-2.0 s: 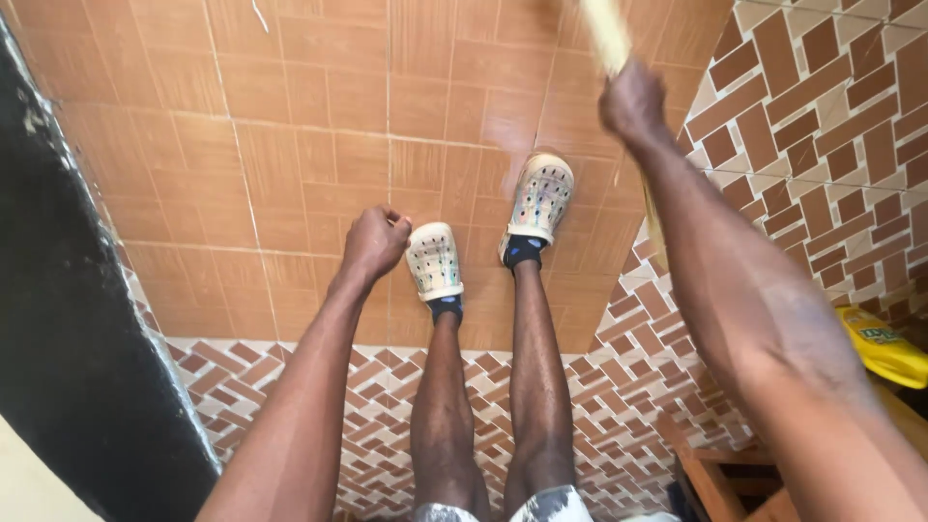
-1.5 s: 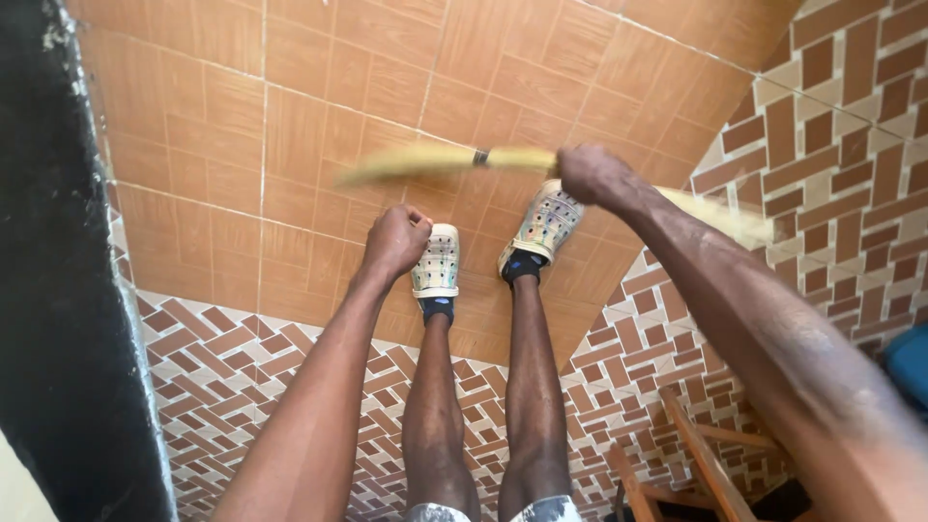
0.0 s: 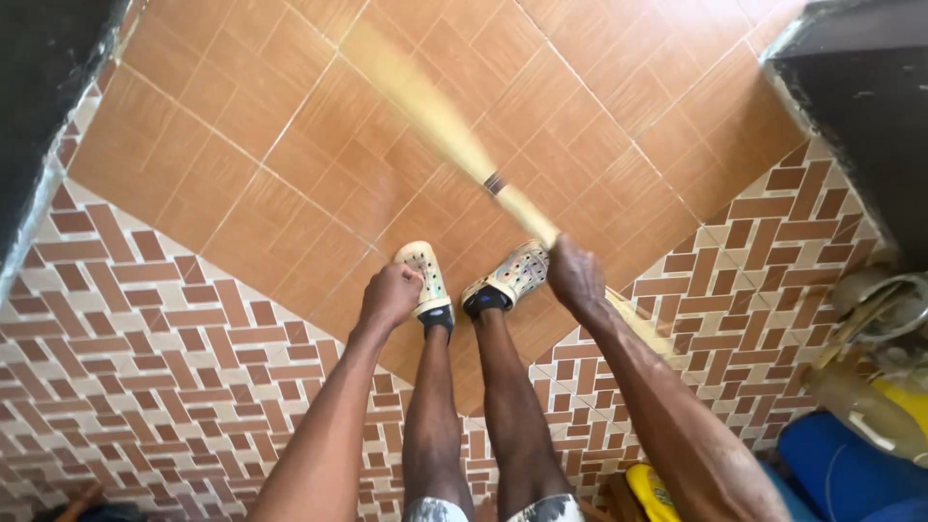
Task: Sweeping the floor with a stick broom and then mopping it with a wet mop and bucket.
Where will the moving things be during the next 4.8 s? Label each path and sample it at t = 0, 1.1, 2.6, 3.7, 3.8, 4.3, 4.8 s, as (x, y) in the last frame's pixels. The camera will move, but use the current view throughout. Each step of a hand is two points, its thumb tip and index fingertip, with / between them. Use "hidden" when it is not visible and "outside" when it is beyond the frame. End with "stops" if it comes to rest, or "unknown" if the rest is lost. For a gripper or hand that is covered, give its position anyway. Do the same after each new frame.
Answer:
straw stick broom: (500, 190) (357, 140) (499, 139) outside outside (511, 17) outside
left hand: (423, 274)/(420, 275) (357, 290)/(360, 294) (434, 270)/(431, 276) outside outside outside (512, 12)/(496, 23)
right hand: (566, 243)/(573, 247) (393, 206)/(403, 211) (550, 205)/(553, 208) outside outside (583, 61)/(587, 76) (630, 22)/(634, 33)

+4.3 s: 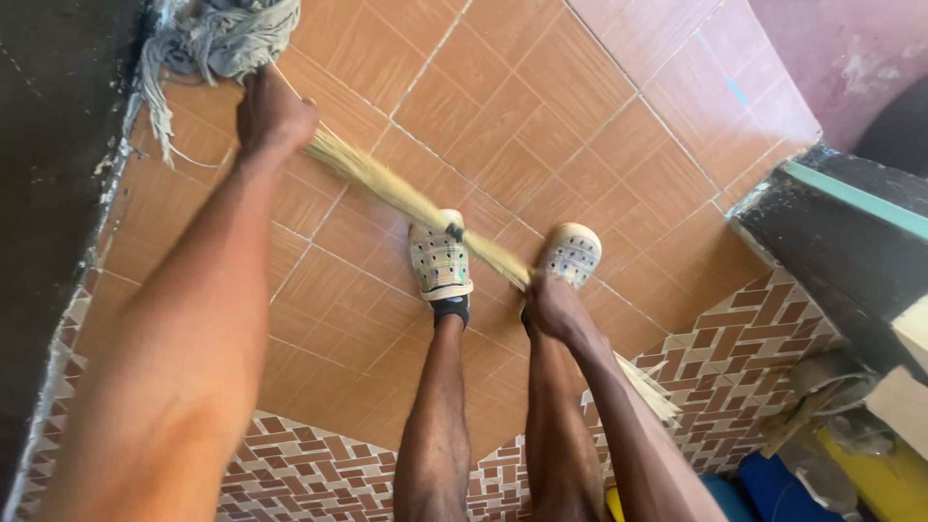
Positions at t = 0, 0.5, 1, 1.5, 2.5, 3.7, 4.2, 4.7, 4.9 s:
straw stick broom: (461, 236) (499, 202) (515, 212) (541, 214) (609, 223) (760, 275) (702, 173) (479, 263) (527, 207)
grey string mop with long handle: (232, 36) (260, 17) stops
left hand: (304, 113)/(262, 70) (459, 259)/(446, 257) (478, 250)/(470, 251) (477, 251)/(463, 251) (482, 287)/(471, 285) (485, 313)/(470, 308) (501, 321)/(486, 316) (466, 268)/(455, 264) (444, 280)/(431, 277)
right hand: (532, 287)/(537, 292) (572, 258)/(578, 257) (588, 258)/(588, 259) (624, 255)/(627, 261) (683, 281)/(678, 285) (712, 302)/(699, 315) (673, 222)/(655, 254) (532, 314)/(548, 329) (572, 261)/(582, 281)

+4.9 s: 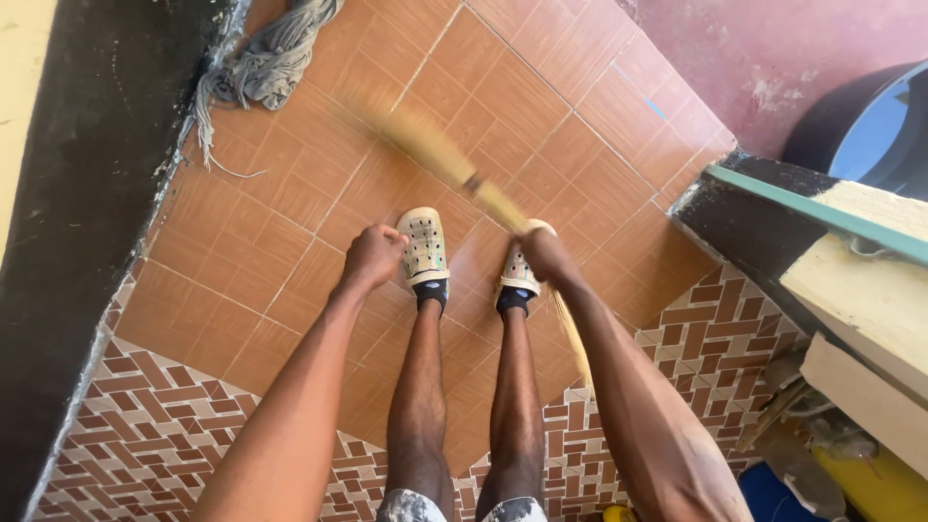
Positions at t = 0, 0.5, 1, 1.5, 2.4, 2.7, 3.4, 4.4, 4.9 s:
straw stick broom: (478, 188) (536, 120) (571, 153) (580, 51) outside stops
grey string mop with long handle: (273, 61) (273, 61) (273, 61) (273, 61) (273, 61) (266, 12) (193, 207) (433, 201) (875, 80)
left hand: (407, 237)/(399, 238) (412, 262)/(405, 264) (395, 198)/(387, 198) (401, 223)/(391, 224) outside outside (147, 294)/(148, 251) outside unknown
right hand: (517, 233)/(528, 251) (527, 163)/(523, 193) (548, 199)/(536, 228) outside (519, 293)/(506, 298) (575, 319)/(553, 317) unknown

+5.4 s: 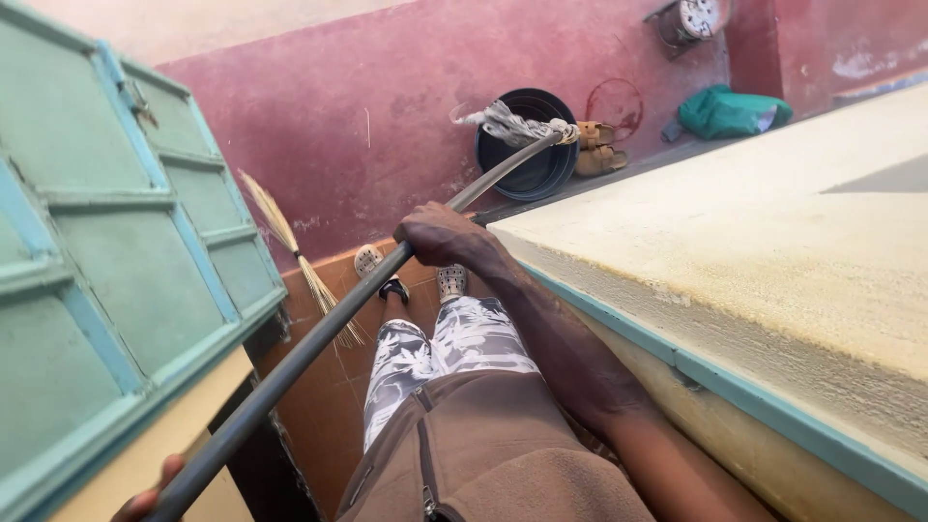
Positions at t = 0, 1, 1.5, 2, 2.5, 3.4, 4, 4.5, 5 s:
grey string mop with long handle: (420, 239) (459, 145) (505, 77) (566, 90) (493, 190) (500, 152) (500, 158) (498, 166) (502, 145)
right hand: (413, 248)/(415, 255) (476, 145)/(484, 138) (496, 80)/(501, 82) (595, 101)/(579, 112) (494, 260)/(485, 243) (425, 237)/(413, 214) (511, 152)/(512, 161) (501, 160)/(497, 166) (512, 136)/(514, 143)

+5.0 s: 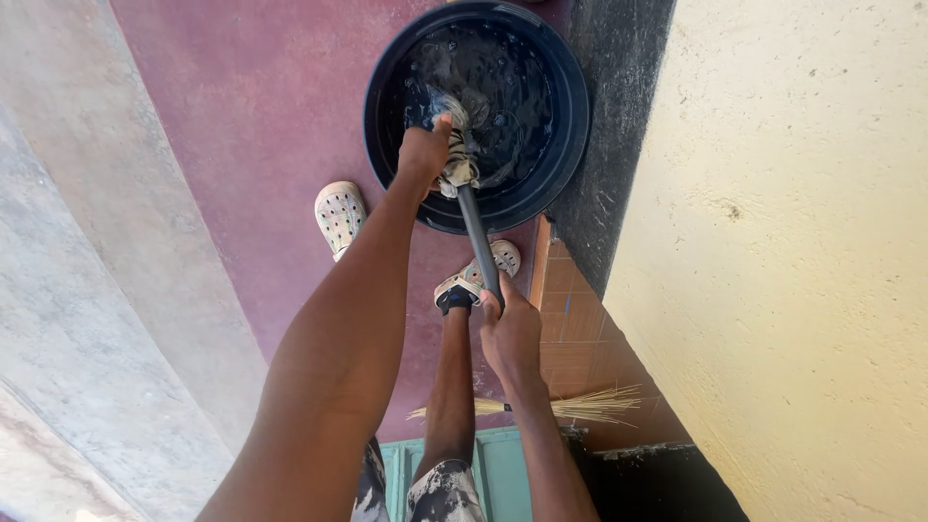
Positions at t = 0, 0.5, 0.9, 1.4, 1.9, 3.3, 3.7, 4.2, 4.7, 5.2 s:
grey string mop with long handle: (465, 196) (454, 185) (455, 219) (451, 230) (453, 228) (459, 240) (475, 202) (461, 215) (479, 199) (482, 210)
left hand: (449, 117)/(437, 145) (434, 104)/(429, 124) (430, 152)/(427, 174) (427, 169)/(429, 201) (452, 196)/(453, 223) (441, 178)/(446, 210) (463, 158)/(468, 173) (467, 131)/(480, 160) (482, 151)/(495, 171) (499, 166)/(502, 176)
right hand: (483, 295)/(493, 273) (500, 279)/(506, 251) (526, 293)/(525, 275) (461, 182)/(468, 227) (416, 155)/(430, 154) (544, 83)/(526, 89) (488, 154)/(484, 117) (473, 177)/(468, 145) (547, 104)/(487, 92) (465, 114)/(465, 90)

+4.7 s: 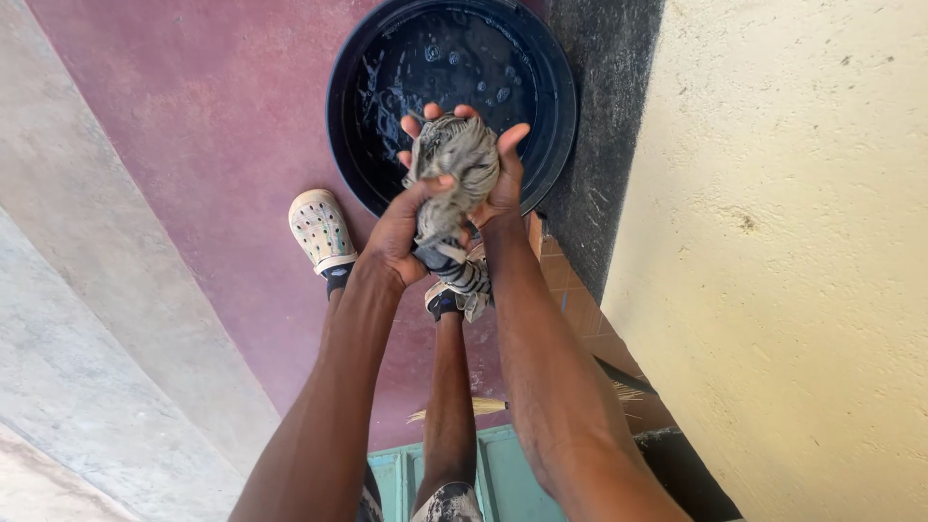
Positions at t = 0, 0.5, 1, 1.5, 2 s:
grey string mop with long handle: (450, 232) (456, 239) (453, 241) (431, 259) (421, 305)
left hand: (448, 179)/(467, 194) (470, 191)/(475, 199) (479, 197)/(461, 200) (455, 205)/(449, 211) (442, 242)/(438, 254)
right hand: (517, 122)/(446, 113) (427, 136)/(426, 105) (435, 140)/(436, 110) (471, 152)/(482, 142) (514, 358)/(512, 353)

